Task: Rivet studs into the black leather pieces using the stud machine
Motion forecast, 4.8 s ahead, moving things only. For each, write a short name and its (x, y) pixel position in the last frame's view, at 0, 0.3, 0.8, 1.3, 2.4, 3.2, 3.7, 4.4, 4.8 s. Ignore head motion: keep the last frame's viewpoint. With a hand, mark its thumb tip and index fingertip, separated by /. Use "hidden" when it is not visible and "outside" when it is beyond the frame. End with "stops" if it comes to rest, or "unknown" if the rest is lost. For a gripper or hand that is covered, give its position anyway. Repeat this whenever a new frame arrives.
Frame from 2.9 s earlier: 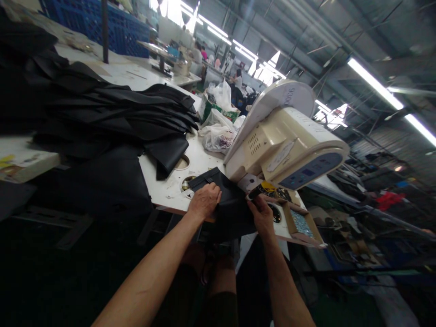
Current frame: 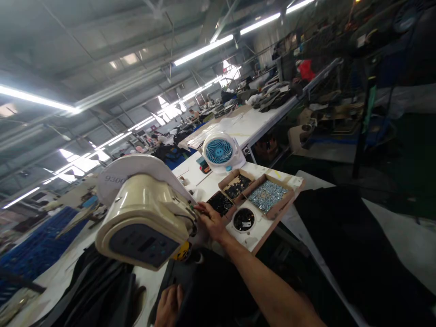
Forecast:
black leather piece: (208, 286) (212, 288) (212, 289) (212, 288) (223, 291) stops
left hand: (179, 302)/(185, 286) (179, 289)/(183, 291) (180, 291)/(184, 292) (180, 289)/(184, 292) (145, 318)/(155, 314) (150, 321)/(157, 325) stops
right hand: (201, 216)/(198, 203) (201, 220)/(197, 205) (201, 220)/(196, 205) (199, 223)/(195, 205) (236, 245)/(231, 242) stops

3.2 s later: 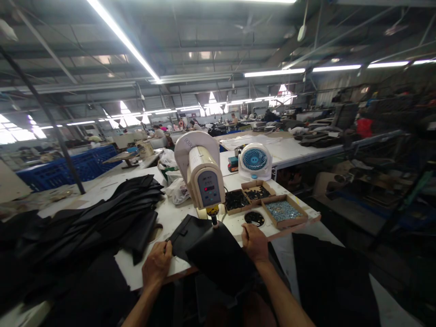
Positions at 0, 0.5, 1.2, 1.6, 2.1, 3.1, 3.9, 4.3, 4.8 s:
left hand: (169, 243)/(170, 249) (169, 243)/(169, 248) (170, 242)/(170, 248) (169, 242)/(169, 249) (169, 242)/(170, 248) (169, 240)/(169, 249) (201, 244)/(197, 242) (202, 248)/(198, 245) (203, 248)/(199, 246)
right hand: (246, 230)/(242, 227) (246, 230)/(241, 227) (246, 230)/(242, 227) (246, 230)/(242, 227) (245, 230)/(242, 227) (245, 229)/(241, 227) (225, 229)/(226, 234) stops

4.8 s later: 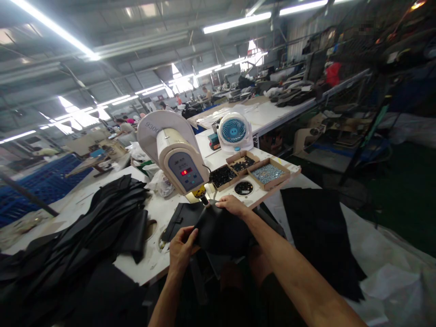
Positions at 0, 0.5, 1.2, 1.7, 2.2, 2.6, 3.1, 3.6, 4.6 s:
black leather piece: (221, 231) (214, 229) (210, 229) (209, 232) (213, 229) (210, 228) (198, 241) (209, 240) (203, 244)
left hand: (198, 229)/(195, 228) (184, 222)/(175, 217) (180, 222)/(176, 219) (179, 223)/(176, 219) (177, 225)/(174, 219) (177, 225)/(174, 220) (177, 226)/(173, 220) (175, 227)/(172, 221) (175, 228)/(171, 225)
right hand: (216, 205)/(221, 209) (215, 203)/(224, 209) (199, 203)/(203, 199) (201, 208)/(206, 199) (225, 175)/(230, 187) (216, 175)/(222, 188) (186, 218)/(201, 225) (174, 236)/(185, 234) (181, 236)/(192, 236)

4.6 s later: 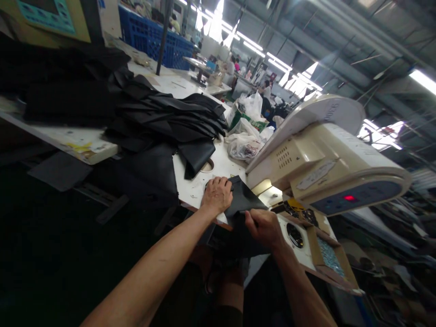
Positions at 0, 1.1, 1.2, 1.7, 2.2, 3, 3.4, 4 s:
black leather piece: (242, 233) (261, 238) stops
left hand: (232, 192)/(231, 186) (236, 195)/(236, 187) (237, 196)/(236, 188) (236, 195)/(236, 188) (236, 196)/(236, 189) (236, 195)/(236, 188) (234, 194)/(232, 185) (234, 190)/(229, 178)
right hand: (247, 213)/(254, 225) (295, 226)/(287, 233) (295, 227)/(286, 233) (299, 229)/(288, 235) stops

